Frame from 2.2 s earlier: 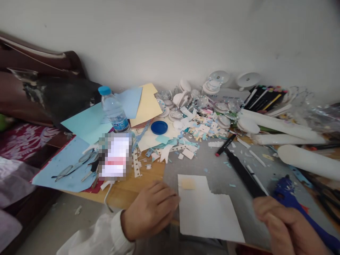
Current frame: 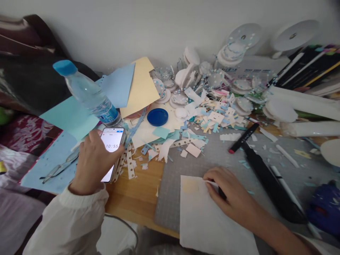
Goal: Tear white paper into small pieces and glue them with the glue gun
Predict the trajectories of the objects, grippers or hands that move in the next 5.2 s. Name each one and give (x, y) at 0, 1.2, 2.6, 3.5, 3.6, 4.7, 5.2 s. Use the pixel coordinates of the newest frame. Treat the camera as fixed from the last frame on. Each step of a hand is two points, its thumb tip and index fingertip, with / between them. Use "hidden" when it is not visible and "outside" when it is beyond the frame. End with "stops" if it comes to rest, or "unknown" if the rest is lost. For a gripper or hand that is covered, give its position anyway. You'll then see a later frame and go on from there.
white paper sheet: (207, 220) (207, 219) (220, 227) (216, 218) stops
small yellow card: (190, 186) (190, 186) (196, 186) (193, 184) (193, 183) (197, 186) (197, 185)
left hand: (122, 144)/(103, 134) (123, 146)/(92, 130) (201, 219)/(206, 194) (193, 208)/(197, 192) (194, 206)/(198, 191) (201, 212)/(201, 194) (201, 213)/(203, 195)
right hand: (209, 183)/(205, 185) (208, 183)/(204, 185) (214, 183)/(212, 185) (215, 180)/(210, 181) (214, 180)/(210, 181) (212, 180)/(209, 181) (214, 181)/(213, 183)

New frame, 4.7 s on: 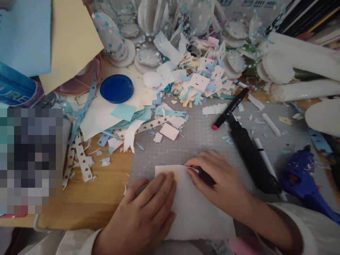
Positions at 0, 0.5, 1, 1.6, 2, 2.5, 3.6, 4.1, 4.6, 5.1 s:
white paper sheet: (191, 210) (193, 211) (198, 214) (202, 213) (202, 214) (200, 213) (189, 213) (191, 224) (181, 210) (178, 226)
small yellow card: (173, 175) (174, 175) hidden hidden hidden hidden hidden (176, 180) (175, 182) hidden
left hand: (176, 209)/(177, 186) (176, 212)/(180, 188) (187, 205)/(185, 174) (189, 195)/(188, 167) (188, 196)/(187, 168) (190, 202)/(188, 171) (188, 203)/(186, 170) (173, 216)/(183, 183) (198, 244)/(209, 225) (167, 237)/(175, 234)
right hand: (191, 168)/(187, 170) (193, 168)/(191, 171) (197, 168)/(195, 171) (191, 168)/(190, 170) (193, 172)/(191, 175) (194, 173)/(194, 176) (197, 205)/(202, 208) (199, 213)/(200, 210) (217, 242)/(203, 228) (206, 216)/(181, 203)

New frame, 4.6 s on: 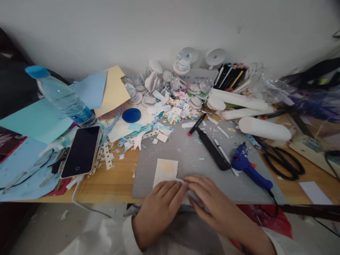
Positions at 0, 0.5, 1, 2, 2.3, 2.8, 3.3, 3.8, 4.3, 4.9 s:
white paper sheet: (171, 181) (169, 192) (165, 179) (159, 187) (160, 186) (162, 174) (168, 169) (164, 175) stops
small yellow card: (167, 168) hidden hidden (178, 166) (176, 165) (178, 157) (178, 153) (179, 157) (178, 161) (177, 160)
left hand: (183, 202)/(188, 188) (162, 197)/(168, 198) (165, 187)/(169, 184) (164, 160)/(167, 159) (161, 160)/(166, 161) (169, 150)/(167, 155) (170, 150)/(168, 156) (167, 149)/(166, 154) (168, 151)/(169, 154) (167, 153)/(170, 156)
right hand: (194, 200)/(184, 188) (186, 184)/(171, 177) (185, 190)/(171, 175) (180, 167)/(177, 159) (177, 165)/(174, 158) (175, 150)/(174, 151) (176, 146)/(179, 146) (175, 151)/(177, 150) (172, 153)/(172, 154) (172, 153)/(171, 155)

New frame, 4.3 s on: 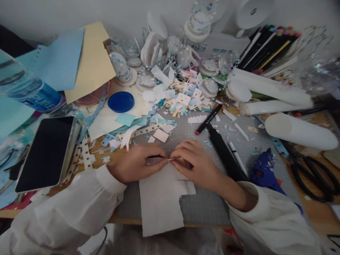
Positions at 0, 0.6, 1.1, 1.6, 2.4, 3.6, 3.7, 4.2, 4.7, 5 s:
small yellow card: (180, 172) (179, 173) (180, 169) (179, 171) (178, 175) (181, 180) (181, 180) (177, 176) (182, 180) (184, 181)
left hand: (167, 160)/(168, 163) (166, 161)/(169, 165) (167, 162)/(170, 162) (168, 163)/(168, 167) (169, 164)/(170, 168) (169, 166)/(169, 169) (169, 167)/(169, 170) (170, 167)/(169, 169) (170, 165)/(167, 169) (170, 171)/(171, 172)
right hand: (172, 161)/(172, 161) (173, 162)/(171, 165) (176, 160)/(173, 156) (173, 163)/(174, 162) (175, 165)/(174, 169) (173, 168)/(176, 167) (173, 170)/(175, 169) (175, 172)/(175, 173) (172, 172)/(172, 164) (173, 172)/(175, 172)

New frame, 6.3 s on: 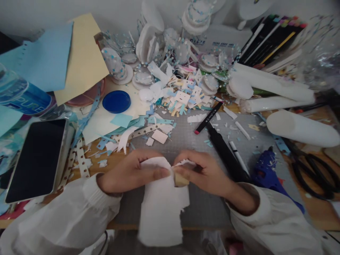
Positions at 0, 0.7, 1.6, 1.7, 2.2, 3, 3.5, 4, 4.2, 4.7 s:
white paper sheet: (161, 202) (151, 210) (152, 211) (152, 211) (150, 216) (160, 212) (164, 204) (159, 207) (161, 186) (122, 107)
small yellow card: (181, 179) (184, 197) (182, 189) (183, 190) (189, 203) hidden hidden (204, 180) (201, 161) (189, 199)
small white paper piece: hidden hidden hidden hidden hidden hidden hidden (204, 159) (204, 145) (189, 173)
left hand: (170, 172)/(168, 174) (170, 184)/(171, 185) (167, 182)/(161, 175) (166, 182)/(159, 177) (171, 191)/(169, 189) (174, 182)/(171, 183) (176, 174)/(168, 174) (172, 175)/(164, 173) (168, 165)/(160, 163) (104, 111)/(77, 86)
right hand: (175, 170)/(175, 171) (169, 189)/(172, 186) (172, 179)/(172, 180) (172, 180)/(171, 180) (172, 198)/(174, 191) (174, 190)/(179, 191) (179, 177)/(181, 181) (187, 161)/(191, 165) (193, 146)/(190, 147) (192, 182)/(189, 171)

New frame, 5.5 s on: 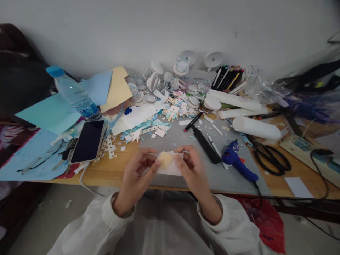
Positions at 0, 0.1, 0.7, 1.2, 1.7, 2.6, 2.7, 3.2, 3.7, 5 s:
small yellow card: (165, 160) (166, 159) (168, 161) (164, 161) (167, 161) (156, 154) (156, 155) (158, 158) stops
blue glue gun: (236, 160) (236, 160) (236, 160) (236, 160) (236, 160) (258, 154) (244, 162) (202, 169) (202, 171) (207, 183)
left hand: (159, 163)/(156, 154) (161, 161)/(159, 153) (163, 161)/(164, 155) (158, 165)/(161, 164) (167, 164)/(165, 159) (152, 150)/(161, 153) (152, 151)/(161, 154) (154, 156)/(161, 156) stops
right hand: (176, 156)/(177, 154) (181, 157)/(182, 153) (179, 171)/(166, 161) (166, 178)/(161, 157) (244, 173)/(240, 165) (226, 157)/(240, 165) (216, 157)/(229, 161) (190, 165)/(191, 159) (190, 166)/(191, 160) (195, 177)/(194, 167)

